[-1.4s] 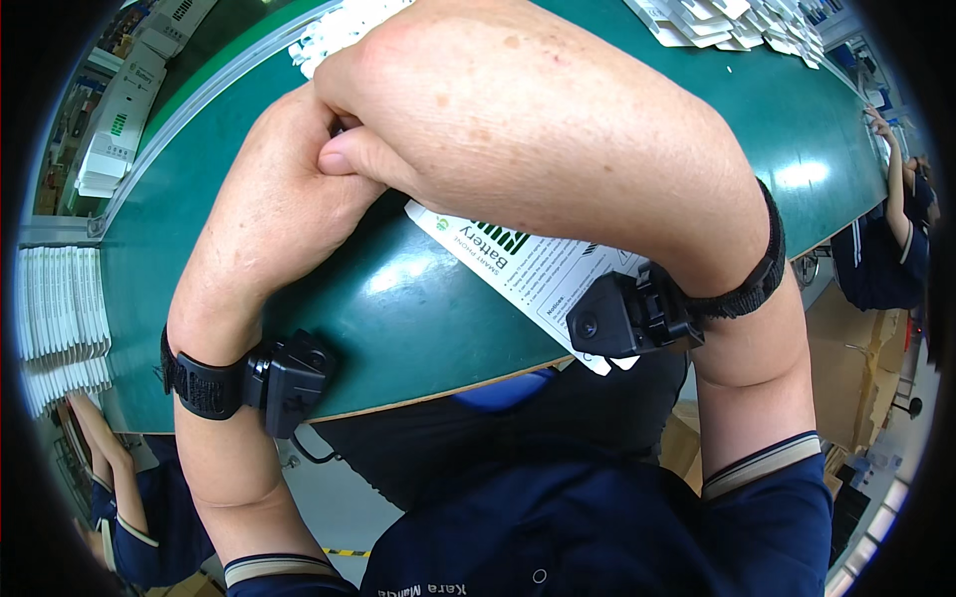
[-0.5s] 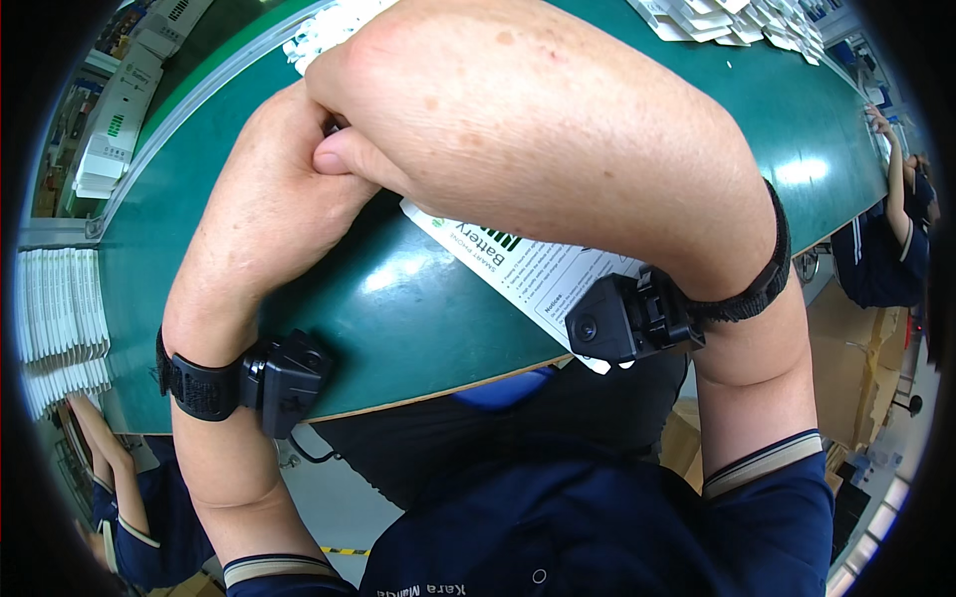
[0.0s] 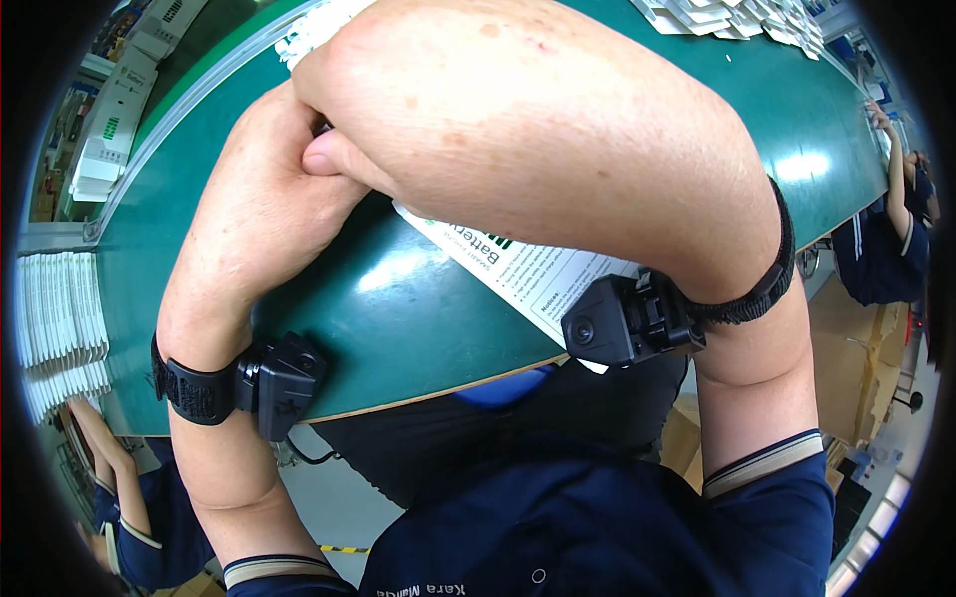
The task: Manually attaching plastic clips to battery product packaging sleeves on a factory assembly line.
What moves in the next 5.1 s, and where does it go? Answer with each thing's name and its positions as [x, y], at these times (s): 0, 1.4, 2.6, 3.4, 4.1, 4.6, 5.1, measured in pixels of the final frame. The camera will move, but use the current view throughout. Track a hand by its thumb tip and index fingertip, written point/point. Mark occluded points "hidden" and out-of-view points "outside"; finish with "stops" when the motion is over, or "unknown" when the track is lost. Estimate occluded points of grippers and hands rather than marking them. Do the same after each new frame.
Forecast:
left hand: [380, 145]/[375, 91] [408, 169]/[407, 92] [370, 158]/[378, 100] [375, 150]/[378, 94] [365, 149]/[374, 100] [360, 146]/[370, 100] [371, 151]/[380, 91]
right hand: [428, 164]/[411, 171] [439, 225]/[407, 243] [432, 189]/[390, 208] [428, 170]/[381, 191] [429, 169]/[376, 192] [431, 172]/[372, 201] [428, 179]/[366, 214]

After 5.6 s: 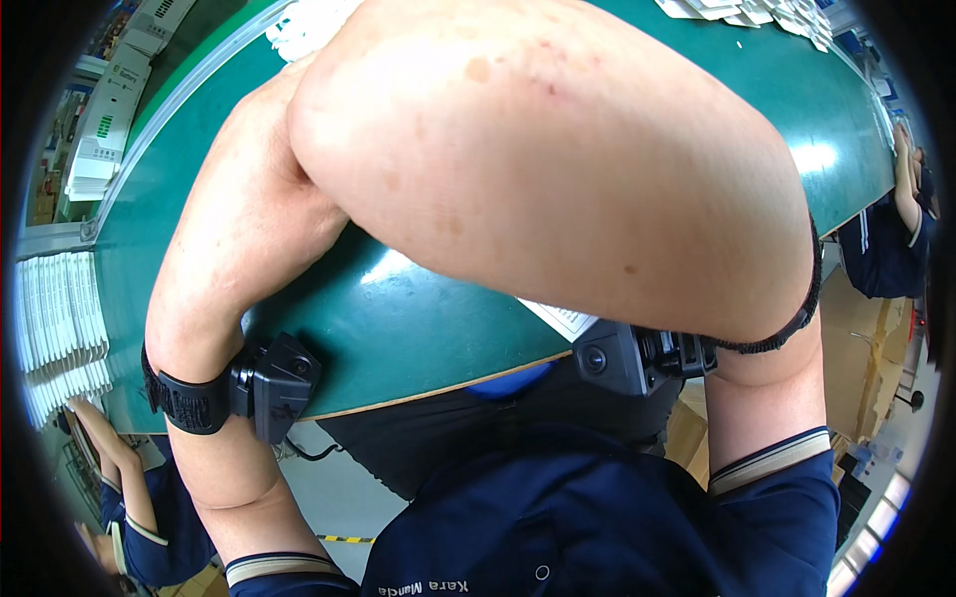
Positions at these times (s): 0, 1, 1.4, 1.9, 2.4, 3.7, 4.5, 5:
left hand: [392, 165]/[399, 75] [376, 194]/[387, 81] [375, 189]/[389, 70] [391, 175]/[384, 63] [393, 177]/[378, 71] [406, 160]/[394, 105] [391, 167]/[394, 112] [383, 164]/[402, 110]
right hand: [427, 186]/[355, 233] [414, 222]/[326, 290] [416, 207]/[327, 280] [396, 181]/[308, 274] [380, 210]/[394, 190] [373, 203]/[384, 156] [412, 243]/[413, 197] [421, 248]/[421, 206]

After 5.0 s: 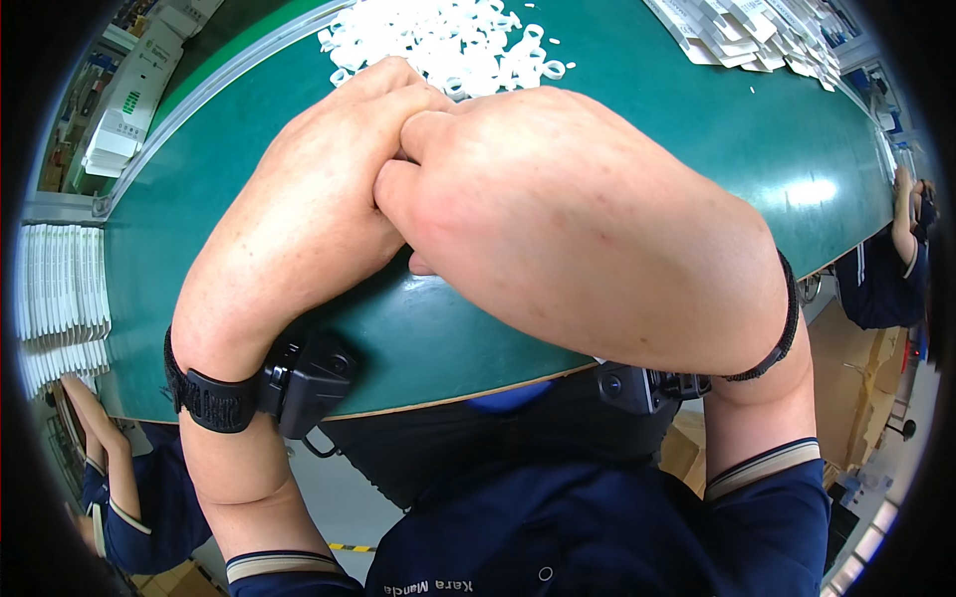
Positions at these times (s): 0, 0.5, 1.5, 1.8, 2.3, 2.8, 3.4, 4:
left hand: [427, 178]/[450, 129] [416, 157]/[436, 126] [433, 171]/[437, 125] [430, 168]/[442, 123] [429, 184]/[441, 130] [422, 169]/[442, 121] [426, 173]/[440, 133] [427, 176]/[441, 148]
right hand: [465, 261]/[472, 222] [463, 253]/[465, 214] [461, 254]/[458, 218] [470, 258]/[462, 221] [474, 259]/[465, 226] [476, 259]/[463, 225] stops

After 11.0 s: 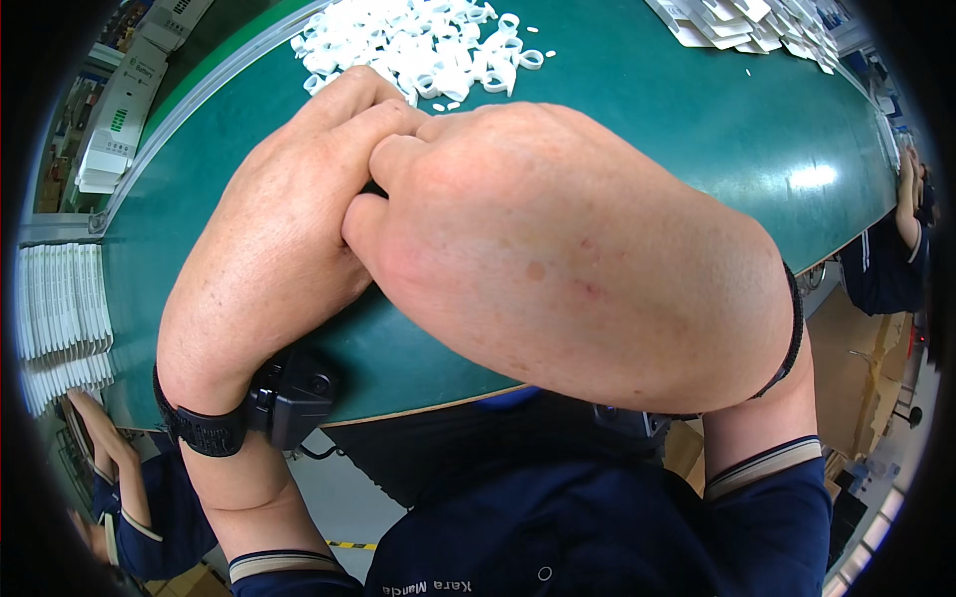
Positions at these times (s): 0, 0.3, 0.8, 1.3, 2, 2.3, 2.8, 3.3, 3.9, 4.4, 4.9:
left hand: [399, 207]/[421, 151] [400, 202]/[421, 149] [397, 204]/[422, 145] [392, 208]/[425, 153] [394, 200]/[426, 143] [401, 200]/[419, 139] [400, 192]/[408, 136] [441, 171]/[439, 112] [427, 143]/[447, 86] [385, 82]/[405, 65] [436, 165]/[456, 137]
right hand: [462, 285]/[435, 252] [462, 287]/[440, 256] [464, 297]/[447, 265] [450, 301]/[453, 277] [443, 282]/[429, 252] [436, 273]/[424, 239] [416, 227]/[431, 199] [408, 229]/[407, 176] [413, 211]/[407, 171] [462, 6]/outside [451, 64]/[443, 38]

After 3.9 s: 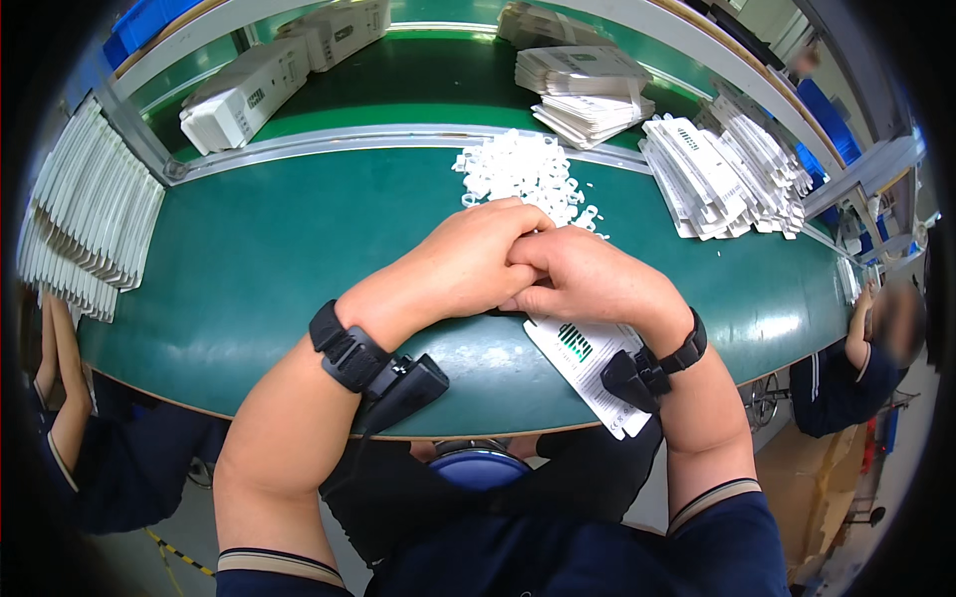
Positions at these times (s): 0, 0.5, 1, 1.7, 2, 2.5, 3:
left hand: [527, 270]/[545, 237] [521, 224]/[532, 217] [529, 285]/[545, 272] [531, 295]/[546, 279] [533, 303]/[544, 288] [532, 304]/[539, 291] [524, 297]/[537, 282]
right hand: [509, 309]/[507, 282] [577, 195]/[572, 174] [544, 219]/[542, 198] [553, 226]/[552, 198] [564, 250]/[563, 235] [547, 305]/[543, 269] [533, 295]/[536, 267]

